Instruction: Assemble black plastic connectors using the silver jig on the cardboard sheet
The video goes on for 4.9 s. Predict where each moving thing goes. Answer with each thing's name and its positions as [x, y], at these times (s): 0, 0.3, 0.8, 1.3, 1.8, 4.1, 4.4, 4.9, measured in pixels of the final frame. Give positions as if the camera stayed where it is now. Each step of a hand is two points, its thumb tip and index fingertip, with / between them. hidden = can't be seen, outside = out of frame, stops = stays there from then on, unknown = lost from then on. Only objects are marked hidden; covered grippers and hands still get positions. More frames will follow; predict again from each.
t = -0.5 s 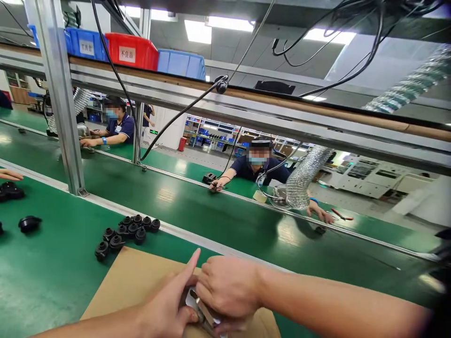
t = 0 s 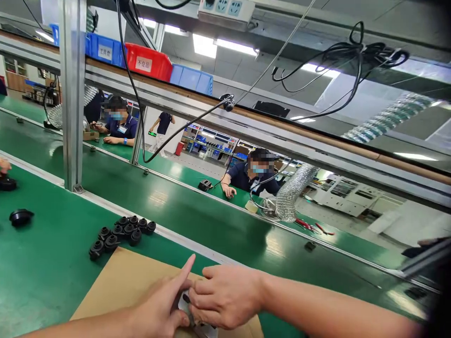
silver slotted jig base: [197, 315] [196, 318] [190, 316] [195, 330] [191, 328] [190, 309] [194, 314] [192, 317]
small silver metal tool block: [196, 304] [195, 300] [193, 293] hidden hidden [224, 299] [221, 306] [221, 306]
left hand: [185, 323]/[192, 256] [185, 320]/[188, 259] [183, 333]/[191, 255] outside/[187, 252] outside/[184, 256] outside [194, 318]/[200, 291] [184, 335]/[201, 288]

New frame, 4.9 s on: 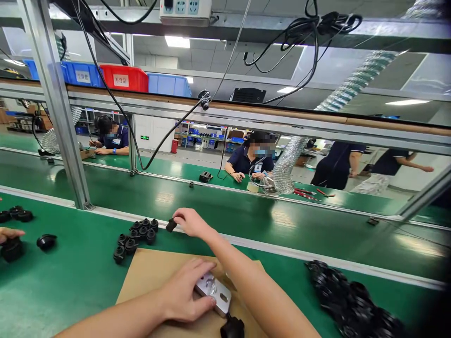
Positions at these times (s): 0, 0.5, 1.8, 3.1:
silver slotted jig base: [213, 292] [215, 286] [212, 280] [213, 286]
black plastic connector: [171, 224] [225, 246] [211, 267] [215, 281]
left hand: [210, 307]/[216, 268] [205, 293]/[209, 260] [206, 277]/[204, 254] [205, 297]/[208, 261]
right hand: [176, 220]/[175, 221] [228, 236]/[229, 242] [213, 267]/[211, 255] [241, 289]/[234, 266]

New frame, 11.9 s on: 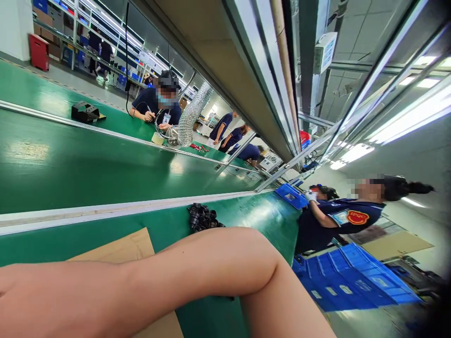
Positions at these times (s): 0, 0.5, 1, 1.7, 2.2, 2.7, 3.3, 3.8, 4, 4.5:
small silver metal tool block: hidden hidden [107, 334] hidden hidden outside stops
black plastic connector: hidden hidden hidden hidden hidden [16, 277] outside outside outside outside

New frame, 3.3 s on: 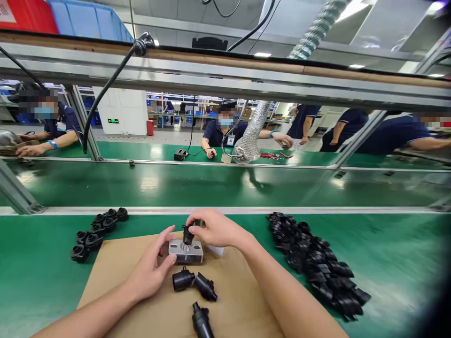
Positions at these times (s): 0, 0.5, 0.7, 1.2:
right hand: [192, 229]/[188, 231] [189, 235]/[182, 237] [185, 244]/[179, 230] [200, 256]/[195, 227]

